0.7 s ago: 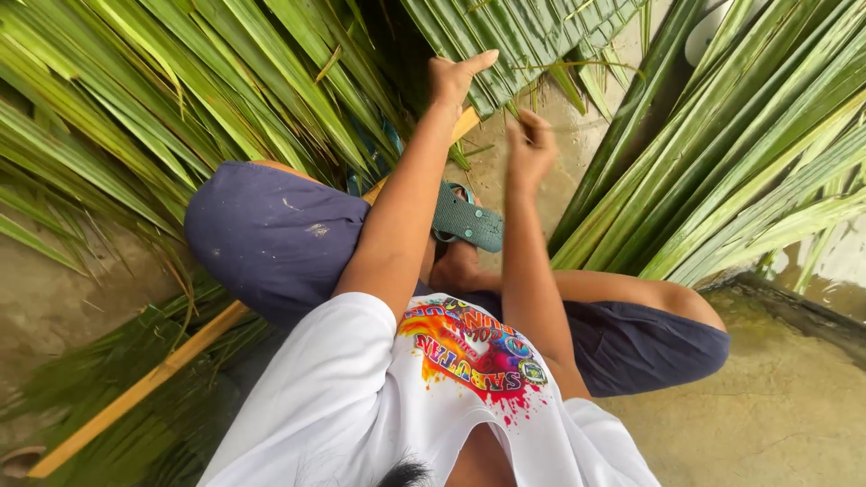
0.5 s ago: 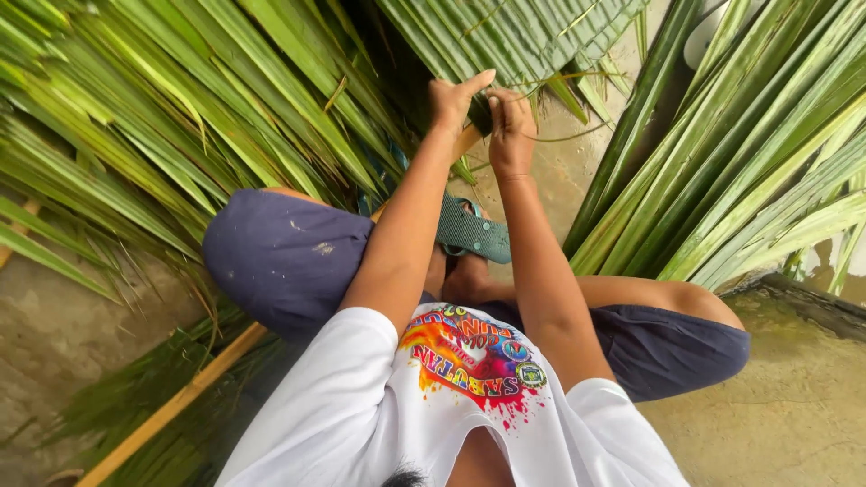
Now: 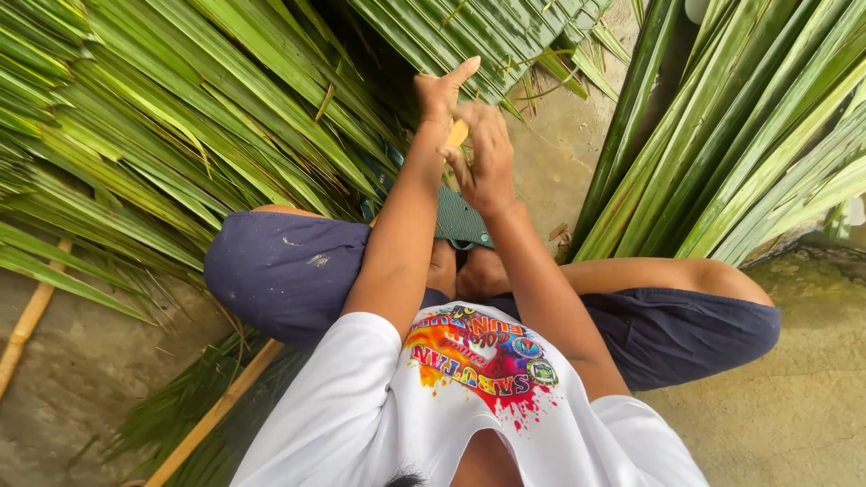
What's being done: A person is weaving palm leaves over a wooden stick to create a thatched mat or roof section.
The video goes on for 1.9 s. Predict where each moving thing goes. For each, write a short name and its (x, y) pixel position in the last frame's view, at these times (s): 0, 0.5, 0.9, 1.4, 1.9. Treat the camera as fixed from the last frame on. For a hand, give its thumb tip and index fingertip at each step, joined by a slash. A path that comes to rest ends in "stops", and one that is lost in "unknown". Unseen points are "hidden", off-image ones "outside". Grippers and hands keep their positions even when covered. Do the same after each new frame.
thin green stitching strip: (528, 97) (451, 58) (506, 107) (475, 132) (488, 113)
right hand: (443, 139)/(455, 125) (426, 125)/(432, 152) (455, 103)/(457, 96) (421, 136)/(425, 142) (471, 81)/(459, 120)

